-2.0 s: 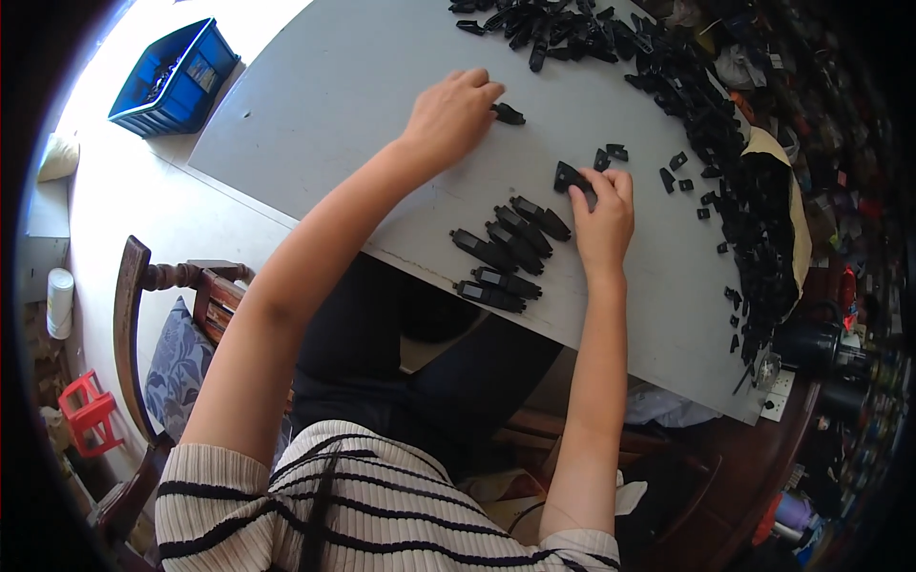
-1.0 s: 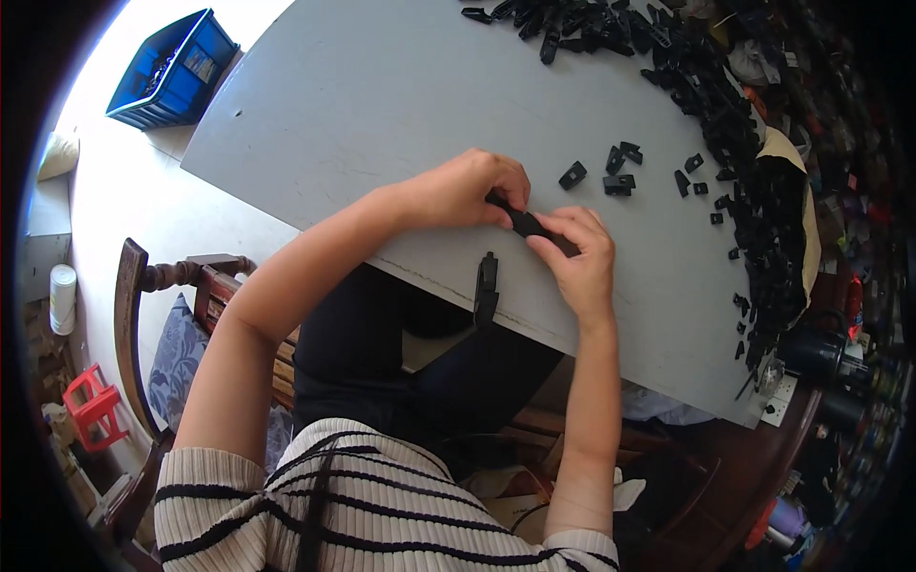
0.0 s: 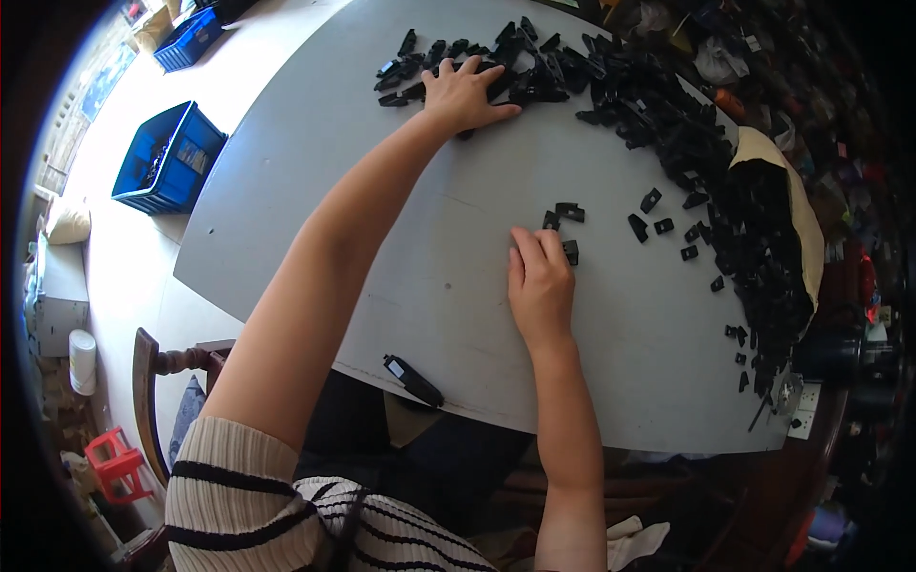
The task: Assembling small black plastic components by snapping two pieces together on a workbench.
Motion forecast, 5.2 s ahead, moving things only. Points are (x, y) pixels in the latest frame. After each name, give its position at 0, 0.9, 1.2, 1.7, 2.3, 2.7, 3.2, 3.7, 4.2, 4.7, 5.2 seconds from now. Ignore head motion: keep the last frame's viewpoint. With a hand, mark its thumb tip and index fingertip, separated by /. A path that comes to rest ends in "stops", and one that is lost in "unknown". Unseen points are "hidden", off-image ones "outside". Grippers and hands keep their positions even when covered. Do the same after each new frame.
long black plastic body: hidden (465, 323) (451, 329) (450, 341) (444, 361) stops
long black plastic body: hidden (484, 244) (484, 244) (484, 244) (483, 245) (455, 280) (444, 300) (439, 330) stops
small black plastic clip: hidden (549, 334) (535, 330) (511, 359) hidden hidden hidden hidden hidden hidden hidden
small black plastic clip: hidden (560, 253) (560, 253) (560, 253) (565, 243) (568, 242) (488, 299) hidden hidden hidden hidden
small black plastic clip: hidden hidden hidden hidden hidden hidden (579, 243) (587, 237) (537, 262) (498, 290) (488, 284)
left hand: (513, 111)/(498, 68) (462, 327)/(469, 308) (451, 340)/(460, 318) (449, 341)/(455, 323) (479, 290)/(481, 261) (473, 293)/(460, 267) (441, 300)/(445, 282) (399, 285)/(395, 262) (454, 273)/(457, 247) (446, 286)/(453, 267) (438, 276)/(442, 258)
right hand: (517, 248)/(516, 235) (536, 325)/(549, 312) (519, 340)/(531, 318) (491, 359)/(500, 340) (556, 239)/(579, 234) (563, 241)/(582, 227) (492, 312)/(492, 287) (579, 235)/(598, 213) (535, 259)/(532, 234) (490, 300)/(491, 271) (476, 287)/(479, 262)

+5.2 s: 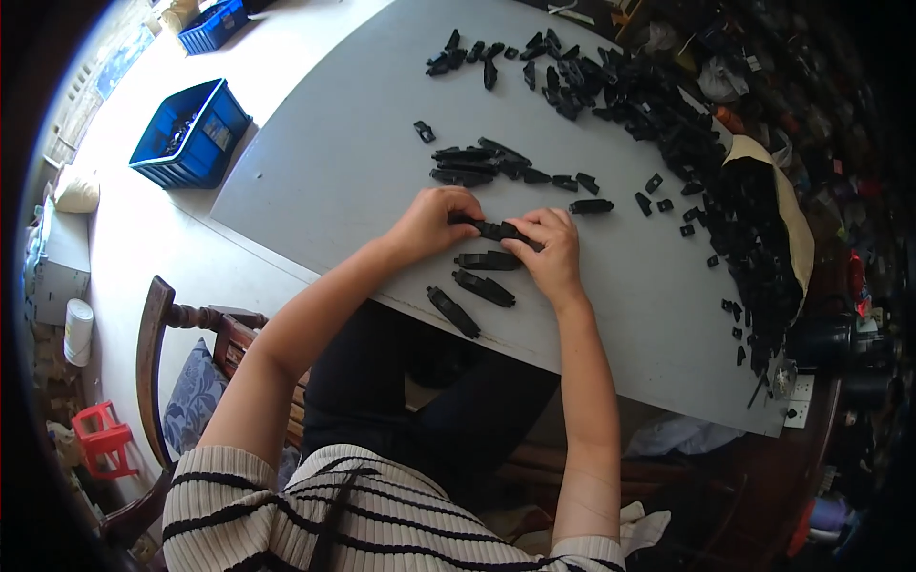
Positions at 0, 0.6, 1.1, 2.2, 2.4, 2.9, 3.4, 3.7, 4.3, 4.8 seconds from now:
long black plastic body: (479, 226) (479, 223) (483, 244) (480, 255) stops
long black plastic body: hidden hidden hidden (474, 191) (472, 185) (461, 191) (481, 190) (500, 200) (485, 201) (500, 220)
small black plastic clip: hidden hidden hidden (508, 202) (505, 207) (498, 223) (491, 239) (530, 215) (515, 219) hidden
left hand: (472, 232)/(477, 216) (471, 227)/(475, 214) (473, 231)/(477, 216) (466, 202)/(470, 187) (467, 197)/(469, 182) (459, 200)/(460, 187) (473, 196)/(474, 181) (490, 207)/(494, 194) (469, 212)/(477, 195) (476, 230)/(493, 209)
right hand: (505, 244)/(510, 221) (502, 234)/(508, 216) (543, 183)/(545, 162) (493, 199)/(504, 191) (489, 198)/(487, 174) (476, 214)/(475, 199) (506, 247)/(505, 230) (526, 227)/(527, 202) (507, 229)/(515, 210) (541, 197)/(560, 169)

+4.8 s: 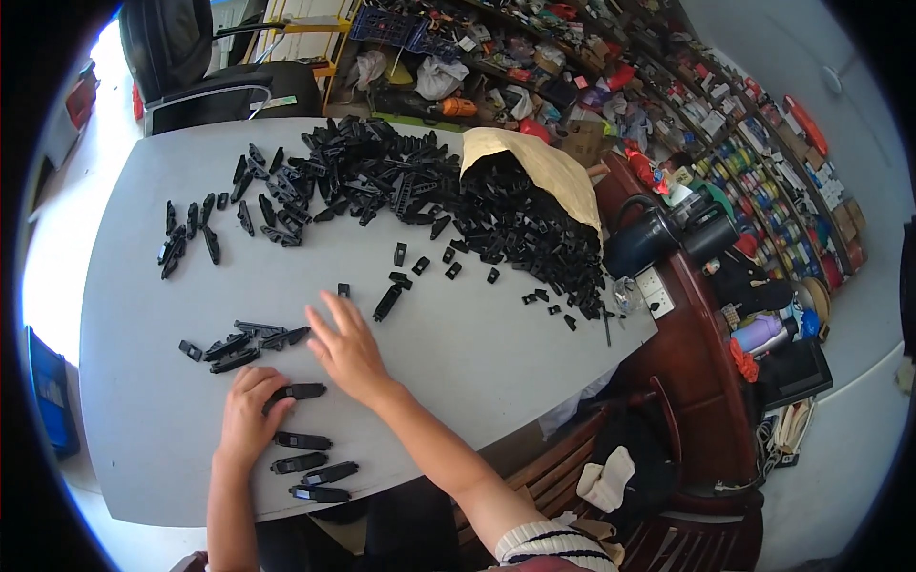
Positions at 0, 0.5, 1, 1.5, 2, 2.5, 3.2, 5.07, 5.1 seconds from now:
long black plastic body: (293, 392) (327, 436) stops
long black plastic body: hidden hidden (242, 377) (273, 390) (294, 396) (303, 417) stops
long black plastic body: hidden hidden hidden hidden hidden (276, 362) (276, 367) (286, 382) (283, 383)
small black plastic clip: (343, 292) (332, 320) (322, 349) (316, 373) hidden hidden hidden hidden hidden
small black plastic clip: hidden hidden hidden hidden hidden (331, 320) (318, 348) hidden hidden
left hand: (283, 407)/(283, 382) (230, 361)/(232, 340) (252, 376)/(246, 360) (279, 394)/(275, 378) (290, 394)/(290, 371) (277, 369)/(273, 339) (279, 371)/(274, 352) (282, 391)/(274, 374) (281, 391)/(274, 375)
right hand: (311, 340)/(310, 305) (336, 313)/(343, 309) (329, 352)/(331, 336) (318, 382)/(315, 364) (354, 309)/(354, 288) (335, 326)/(327, 307) (320, 358)/(314, 340) (315, 383)/(306, 365) (315, 385)/(305, 367)

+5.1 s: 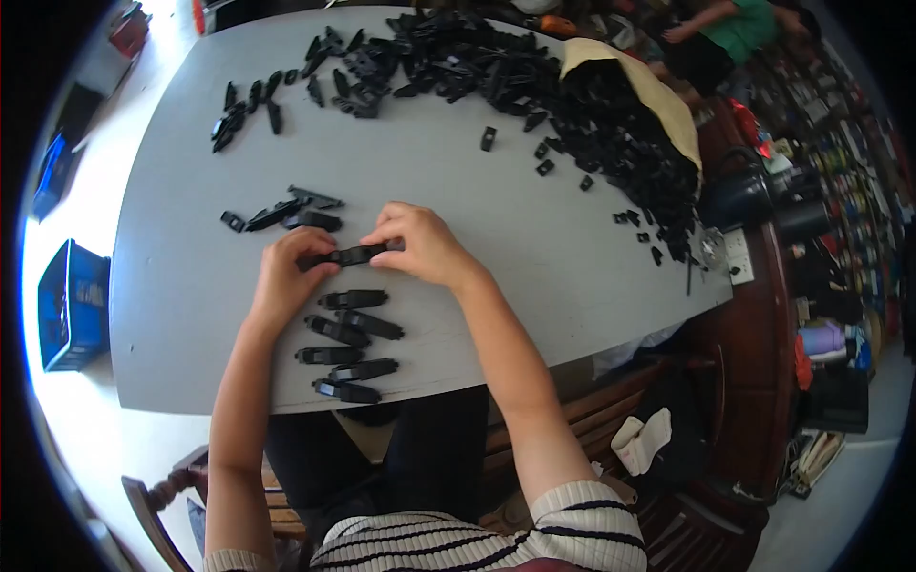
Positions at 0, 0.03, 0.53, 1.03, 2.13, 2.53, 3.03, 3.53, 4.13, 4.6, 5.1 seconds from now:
long black plastic body: (335, 257) (331, 259) (335, 260) (345, 291) stops
long black plastic body: (312, 220) (312, 220) (312, 220) (314, 221) (329, 228) (343, 240) (334, 277) stops
long black plastic body: hidden hidden hidden hidden hidden hidden hidden (274, 257) (312, 214) (335, 234) (336, 239)
small black plastic clip: (488, 139) (488, 139) (488, 139) (498, 133) (365, 224) (375, 232) hidden hidden hidden hidden hidden
small black plastic clip: hidden hidden hidden hidden hidden hidden hidden (407, 186) (372, 213) (369, 225) (373, 231)
left hand: (331, 270)/(325, 250) (329, 270)/(324, 251) (342, 267)/(336, 248) (318, 227)/(313, 213) (337, 240)/(327, 218) (333, 251)/(330, 234) (313, 225)/(312, 205) (262, 227)/(261, 223) (307, 232)/(300, 224) (328, 249)/(325, 229) (329, 251)/(327, 231)
right hand: (369, 264)/(362, 243) (368, 266)/(361, 245) (384, 264)/(374, 245) (495, 132)/(516, 118) (369, 232)/(371, 216) (381, 237)/(375, 215) (488, 159)/(507, 136) (417, 192)/(398, 169) (370, 221)/(370, 208) (363, 234)/(359, 211) (368, 246)/(361, 222)

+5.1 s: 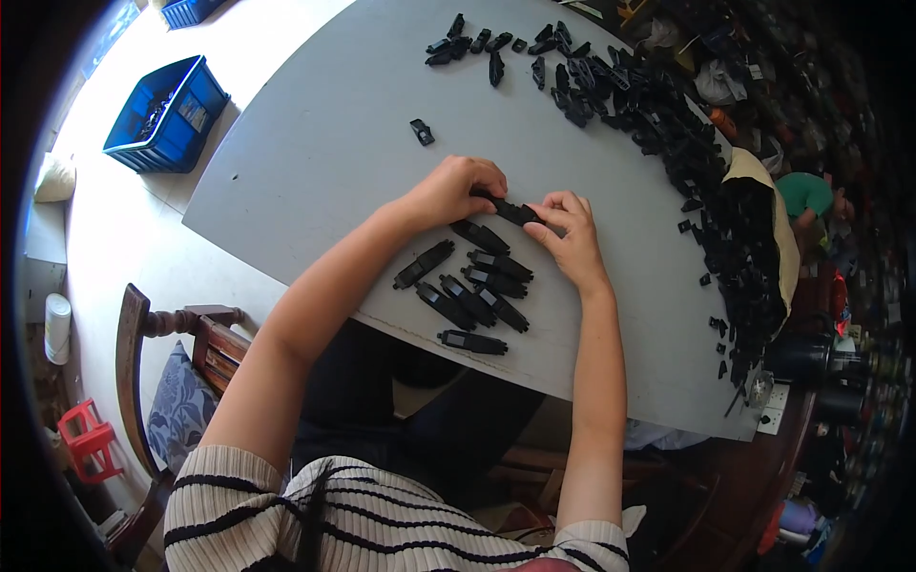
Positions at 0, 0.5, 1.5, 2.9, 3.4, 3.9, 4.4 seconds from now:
long black plastic body: hidden hidden hidden hidden hidden (508, 264) (513, 304)
small black plastic clip: hidden hidden hidden hidden (627, 275) (622, 286) (565, 323)
left hand: (489, 211)/(497, 194) (486, 220)/(502, 202) (449, 257)/(456, 250) (571, 197)/(591, 160) (482, 199)/(497, 146) (480, 257)/(514, 250) (496, 307)/(509, 287)
right hand: (524, 228)/(529, 204) (503, 223)/(509, 200) (587, 187)/(589, 177) (588, 177)/(611, 169) (545, 187)/(561, 168) (618, 290)/(626, 274) (556, 328)/(572, 315)

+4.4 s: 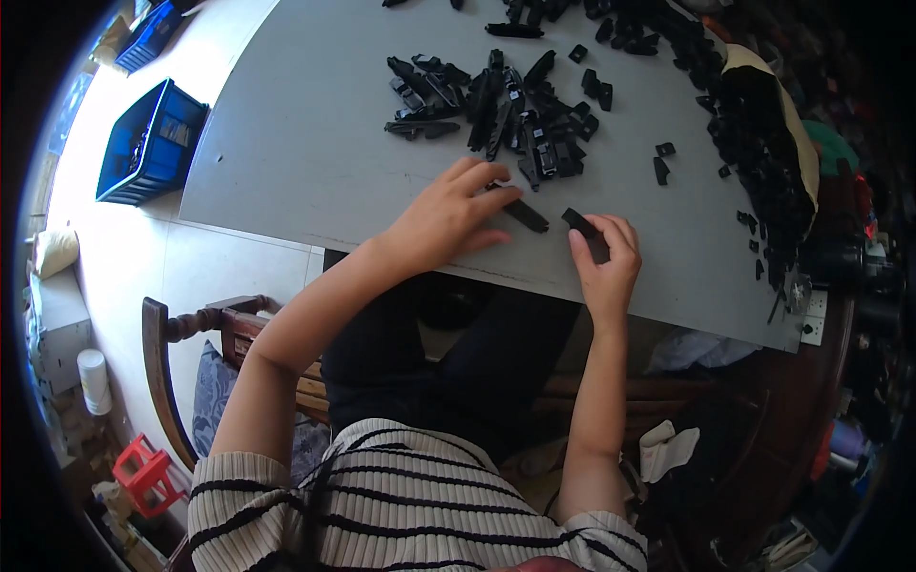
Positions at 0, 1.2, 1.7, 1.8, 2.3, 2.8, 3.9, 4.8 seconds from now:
long black plastic body: (518, 209) (492, 236) (492, 236) (492, 236) (492, 236) hidden hidden hidden
long black plastic body: hidden hidden hidden (502, 173) (479, 198) (488, 208) hidden hidden
long black plastic body: hidden hidden hidden hidden hidden hidden (502, 188) (504, 278)
small black plastic clip: hidden (566, 153) (567, 208) (566, 215) (526, 207) (538, 214) hidden hidden
left hand: (503, 219)/(512, 196) (503, 185)/(528, 171) (511, 189)/(523, 177) (496, 184)/(509, 163) (474, 210)/(482, 184) (475, 214)/(480, 196) (472, 199)/(474, 190) (522, 154)/(536, 144)
right hand: (574, 235)/(588, 218) (570, 165)/(561, 135) (565, 217)/(572, 198) (561, 227)/(569, 209) (522, 221)/(527, 193) (526, 221)/(528, 195) (535, 217)/(533, 193) (588, 161)/(594, 151)

